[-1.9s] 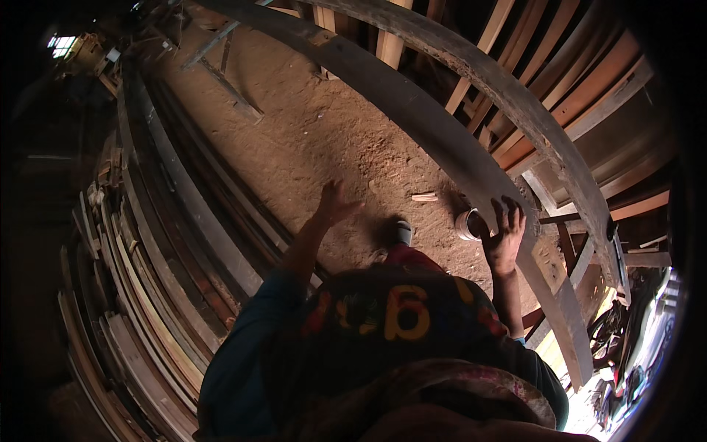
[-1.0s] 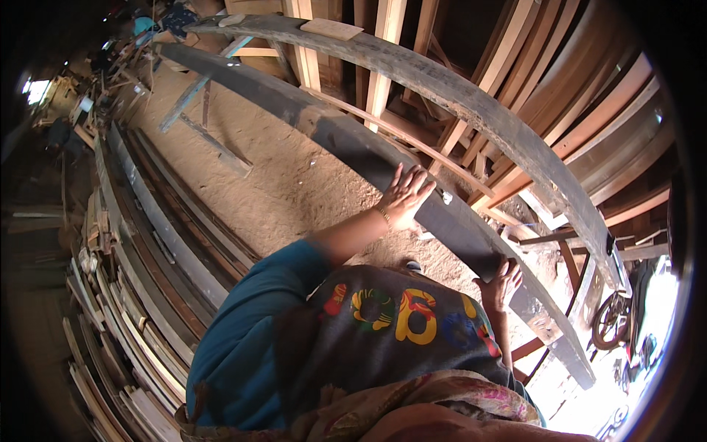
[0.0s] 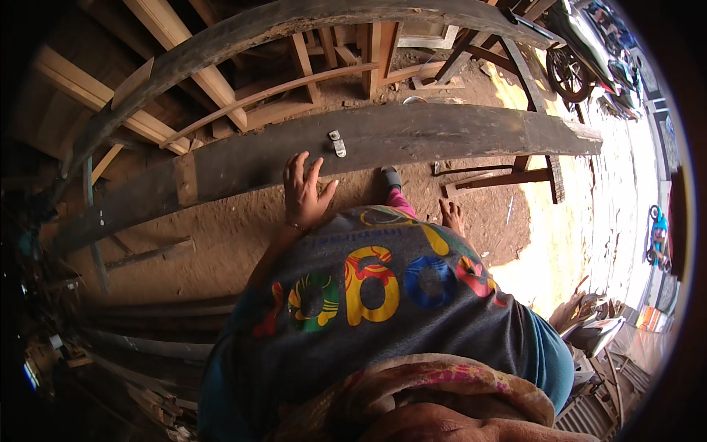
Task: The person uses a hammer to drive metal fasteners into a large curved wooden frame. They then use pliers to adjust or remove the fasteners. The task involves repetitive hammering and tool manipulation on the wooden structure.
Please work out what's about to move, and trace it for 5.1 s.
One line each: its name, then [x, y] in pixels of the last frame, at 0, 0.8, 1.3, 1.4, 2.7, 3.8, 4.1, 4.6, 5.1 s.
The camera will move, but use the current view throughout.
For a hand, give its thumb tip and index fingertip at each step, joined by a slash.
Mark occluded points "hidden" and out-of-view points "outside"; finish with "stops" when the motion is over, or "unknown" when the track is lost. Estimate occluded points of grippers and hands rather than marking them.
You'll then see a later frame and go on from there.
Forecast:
long dark wooden beam with metal brackets: [282, 152] [353, 141] [364, 133] [362, 136] [300, 47] [148, 173] [135, 183] [146, 187] [165, 134]
left hand: [335, 183]/[321, 160] [336, 157]/[325, 144] [315, 137]/[300, 121] [294, 113]/[281, 103] [173, 62]/[142, 50] [100, 232]/[113, 224] [114, 256]/[126, 240] [103, 237]/[113, 222] [93, 227]/[105, 221]
right hand: [432, 225]/[440, 199] [439, 142]/[452, 126] [471, 152]/[480, 148] [487, 162]/[474, 165] [426, 67]/[417, 73] [140, 142]/[146, 134] [123, 171]/[137, 163] [123, 172]/[144, 172] [103, 153]/[113, 137]

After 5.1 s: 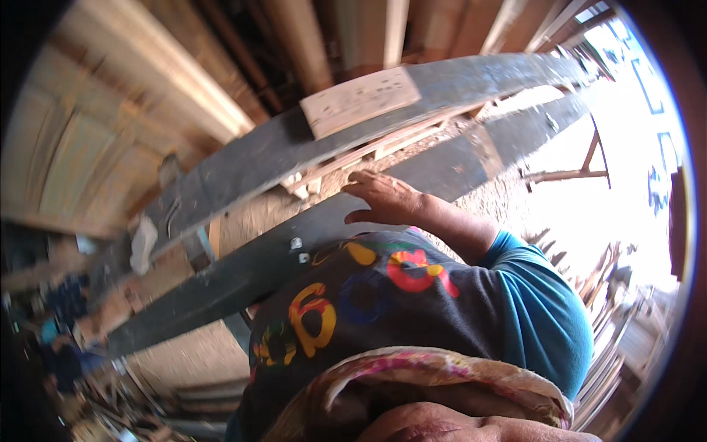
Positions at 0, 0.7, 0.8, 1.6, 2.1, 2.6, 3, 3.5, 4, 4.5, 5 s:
long dark wooden beam with metal brackets: [414, 182] [408, 122] stops
small dark metal chisel: hidden hidden hidden hidden hidden hidden hidden [524, 149] [538, 155] [559, 164] hidden
left hand: [239, 329]/[254, 313] [279, 257]/[294, 258] [295, 256]/[309, 258] [417, 223]/[420, 228] [486, 199]/[483, 193] [570, 131]/[571, 108] [562, 118]/[566, 94] [564, 110]/[563, 86] [570, 119]/[570, 94] [582, 153]/[588, 132] [558, 169]/[544, 159]
right hand: [350, 222]/[348, 191] [424, 273]/[426, 260] [441, 291]/[445, 276] [517, 277]/[520, 268] [538, 260]/[539, 252] [538, 288]/[537, 292] [537, 236]/[535, 239] [523, 152]/[522, 154] [517, 159]/[517, 164] [561, 167]/[560, 166] [575, 152]/[569, 140]

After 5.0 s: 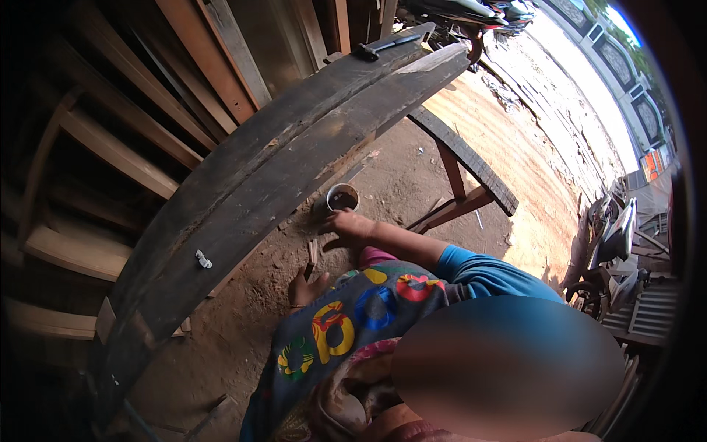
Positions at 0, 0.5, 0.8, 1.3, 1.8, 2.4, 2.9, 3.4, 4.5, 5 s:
ball-peen hammer: [384, 46] [394, 48] [387, 52] [343, 102] [365, 205] [332, 200] [324, 204] [308, 224] [251, 243] [279, 230]
small dark metal chisel: hidden hidden hidden hidden [250, 311] [250, 239] [247, 243] [249, 250] [241, 235] [245, 233]
left hand: [327, 277]/[308, 269] [313, 300]/[315, 313] [324, 297]/[326, 312] [304, 272]/[304, 281] [256, 309]/[255, 308] [260, 239]/[249, 238] [256, 238]/[245, 244] [263, 250]/[245, 249] [249, 232]/[242, 236] [250, 232]/[242, 235]
right hand: [327, 249]/[319, 232] [393, 56]/[384, 45] [385, 51]/[383, 51] [354, 110]/[358, 109] [372, 219]/[365, 213] [356, 214]/[350, 220] [351, 221]/[345, 225] [329, 251]/[331, 247] [280, 264]/[276, 237] [295, 257]/[302, 229]

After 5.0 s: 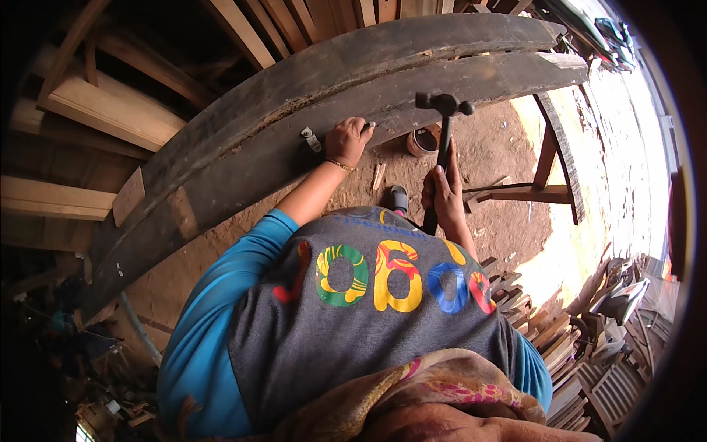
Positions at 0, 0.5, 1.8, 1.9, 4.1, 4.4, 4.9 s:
ball-peen hammer: [444, 138] [409, 151] [460, 146] [463, 139] [392, 108] [395, 105] [399, 108]
small dark metal chisel: [366, 127] [364, 122] [357, 101] [360, 101] [289, 158] [286, 150] [287, 149]
left hand: [372, 128]/[361, 128] [372, 126]/[360, 127] [369, 98]/[352, 105] [370, 99]/[353, 105] [306, 152]/[298, 157] [305, 144]/[297, 152] [302, 148]/[297, 148]
right hand: [432, 172]/[444, 147] [410, 181]/[414, 153] [456, 180]/[468, 150] [460, 170]/[470, 144] [411, 128]/[401, 106] [414, 130]/[405, 109] [417, 127]/[409, 107]

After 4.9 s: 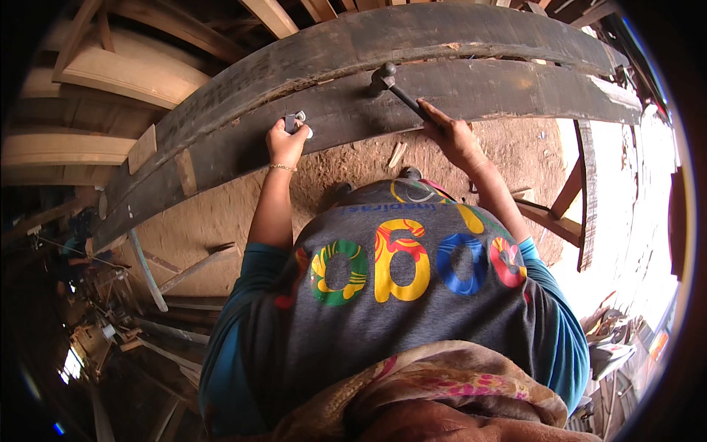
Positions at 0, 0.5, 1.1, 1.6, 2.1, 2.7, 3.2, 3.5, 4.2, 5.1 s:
ball-peen hammer: [409, 102] [407, 102] [415, 130] [415, 126] [451, 136] [418, 150] [446, 162] [435, 144] [431, 136] [411, 112]
small dark metal chisel: [291, 123] [303, 116] [307, 101] [336, 132] [376, 118] [372, 122] [317, 109] [312, 135] [287, 118] [302, 116]
left hand: [305, 124]/[300, 123] [318, 123]/[314, 118] [325, 112]/[311, 103] [385, 160]/[377, 147] [377, 122]/[374, 117] [376, 124]/[369, 122] [331, 115]/[319, 111] [323, 135]/[317, 127] [298, 117]/[295, 111] [308, 119]/[306, 112]
right hand: [424, 127]/[421, 102] [419, 128]/[416, 119] [401, 159]/[414, 142] [407, 162]/[412, 143] [440, 180]/[452, 152] [405, 192]/[422, 161] [428, 203]/[450, 174] [421, 189]/[438, 156] [437, 179]/[443, 144] [423, 149]/[423, 117]

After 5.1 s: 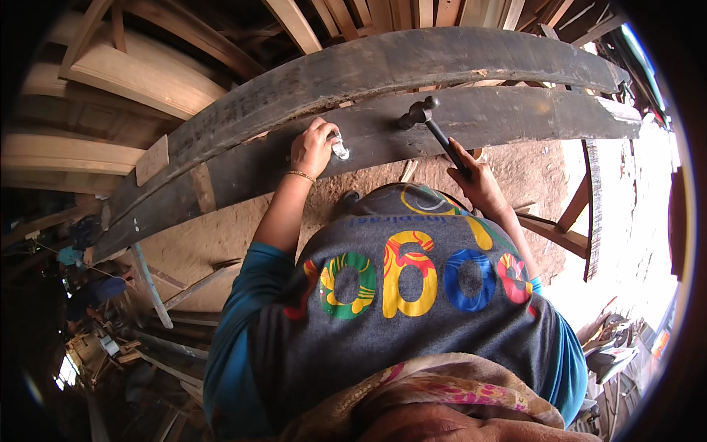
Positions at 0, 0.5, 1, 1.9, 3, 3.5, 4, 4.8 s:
ball-peen hammer: [440, 135] [440, 117] [428, 117] stops
small dark metal chisel: [330, 136] [293, 118] [338, 217] [225, 119] [191, 141] hidden hidden hidden
metal pincer pliers: hidden hidden hidden hidden [95, 230] [105, 213] [52, 209] [244, 320]
left hand: [337, 139]/[335, 132] [310, 114]/[298, 113] [341, 222]/[330, 213] [211, 290]/[202, 286] [101, 231]/[95, 232] [104, 217]/[104, 211] [53, 219]/[51, 216] [240, 307]/[243, 321]
right hand: [453, 172]/[453, 141] [461, 121]/[457, 112] [347, 205]/[331, 194] [230, 117]/[237, 110] [195, 149]/[188, 126] [184, 206]/[176, 180] [150, 207]/[159, 192] [296, 333]/[292, 298]

